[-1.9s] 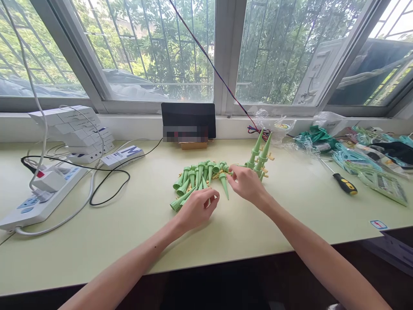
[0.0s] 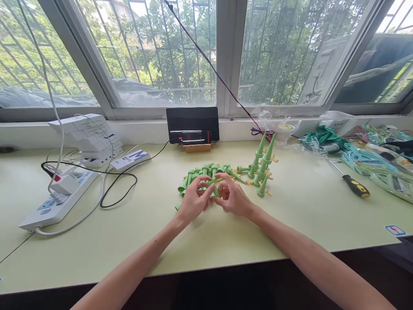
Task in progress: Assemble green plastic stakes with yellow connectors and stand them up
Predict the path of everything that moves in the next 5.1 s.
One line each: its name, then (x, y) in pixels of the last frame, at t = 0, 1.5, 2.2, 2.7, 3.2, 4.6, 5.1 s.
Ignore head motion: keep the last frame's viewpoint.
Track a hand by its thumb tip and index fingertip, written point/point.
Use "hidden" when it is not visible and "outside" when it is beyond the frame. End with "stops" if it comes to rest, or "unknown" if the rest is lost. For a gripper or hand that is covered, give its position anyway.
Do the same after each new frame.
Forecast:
green plastic stake: (214, 189) (205, 191) (206, 191) stops
left hand: (216, 185)/(213, 182) (203, 176)/(204, 176) (205, 177)/(206, 177) (206, 177)/(207, 177) (207, 177)/(207, 177) (208, 179)/(208, 179) (209, 180)/(209, 180)
right hand: (213, 199)/(213, 179) (228, 189)/(230, 190) (221, 185)/(220, 177) (222, 185)/(220, 182) (220, 185)/(217, 183) (221, 191)/(219, 190) (222, 187)/(220, 185)

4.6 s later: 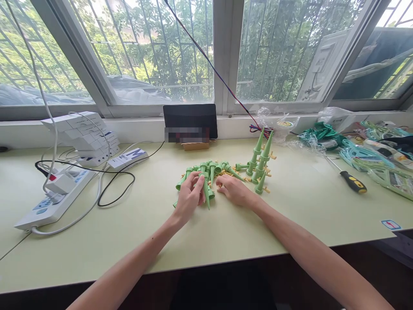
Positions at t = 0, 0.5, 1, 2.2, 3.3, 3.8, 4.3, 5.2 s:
left hand: (205, 177)/(206, 177) (207, 178)/(207, 178) (208, 179)/(208, 176) (210, 179)/(207, 178) (210, 180)/(208, 182) (211, 181)/(207, 180) stops
right hand: (220, 189)/(217, 187) (220, 185)/(218, 183) (215, 181)/(212, 184) stops

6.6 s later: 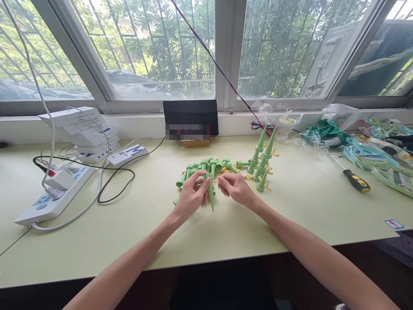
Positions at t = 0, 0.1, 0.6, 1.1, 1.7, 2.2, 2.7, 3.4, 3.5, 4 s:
right hand: (217, 178)/(223, 190) (217, 178)/(223, 190) (217, 180)/(221, 190) (216, 181)/(218, 187) (217, 177)/(222, 190) (217, 179)/(217, 182) (219, 177)/(224, 190) stops

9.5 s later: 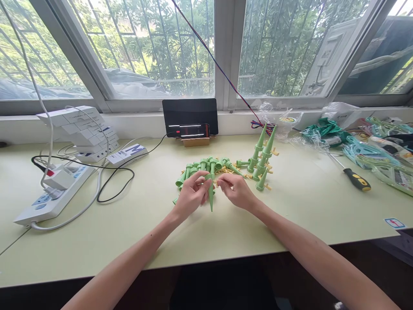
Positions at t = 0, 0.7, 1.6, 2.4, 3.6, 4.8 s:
green plastic stake: (211, 192) (210, 192) (212, 181) (209, 182) (219, 196) (223, 205)
left hand: (214, 181)/(211, 177) (212, 179)/(211, 177) (215, 186)/(217, 179) (217, 186)/(217, 186) (224, 198)/(226, 197) (218, 207)/(227, 204)
right hand: (218, 181)/(219, 189) (217, 181)/(217, 189) (220, 175)/(222, 187) (224, 171)/(224, 180) (225, 169)/(227, 180) (222, 172)/(227, 183)

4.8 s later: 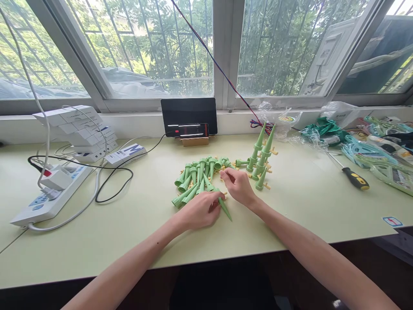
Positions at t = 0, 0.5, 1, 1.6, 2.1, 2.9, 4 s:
yellow plastic connector: (222, 180) (222, 180) (222, 180) (222, 180) (224, 179) (212, 182) (211, 182)
left hand: (218, 207)/(226, 204) (212, 190)/(216, 189) (213, 190)/(216, 190) (213, 191)/(216, 191) (213, 190)/(216, 190) (217, 191)/(218, 190) (210, 185)/(214, 189)
right hand: (222, 172)/(226, 183) (225, 173)/(226, 177) (225, 180)/(223, 180) (224, 181)/(222, 183) (224, 179)/(224, 182) (215, 183)/(213, 184) (214, 183)/(213, 184)

